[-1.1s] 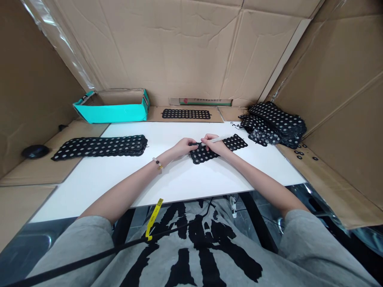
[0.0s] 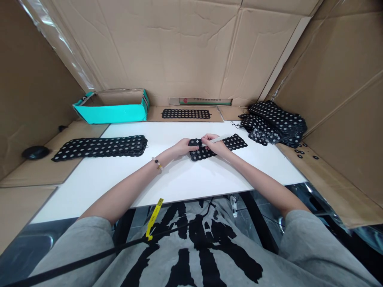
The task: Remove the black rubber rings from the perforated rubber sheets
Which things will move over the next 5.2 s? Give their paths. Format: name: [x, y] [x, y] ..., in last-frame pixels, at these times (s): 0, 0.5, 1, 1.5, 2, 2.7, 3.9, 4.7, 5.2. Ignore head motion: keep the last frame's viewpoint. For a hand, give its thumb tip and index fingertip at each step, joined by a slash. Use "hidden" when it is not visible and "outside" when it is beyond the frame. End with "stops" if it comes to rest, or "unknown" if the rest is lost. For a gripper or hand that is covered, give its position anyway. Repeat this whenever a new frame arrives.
slim silver pick tool: [216, 140] [213, 143] [217, 139] [213, 142] [211, 143] [215, 141] [214, 140] [210, 146] [212, 143]
left hand: [200, 149]/[197, 149] [199, 150]/[195, 150] [196, 145]/[192, 146] [195, 144]/[192, 147] [195, 145]/[191, 147] [195, 148]/[188, 149] [194, 149]/[190, 149] [194, 145]/[186, 146] [192, 149]/[187, 148]

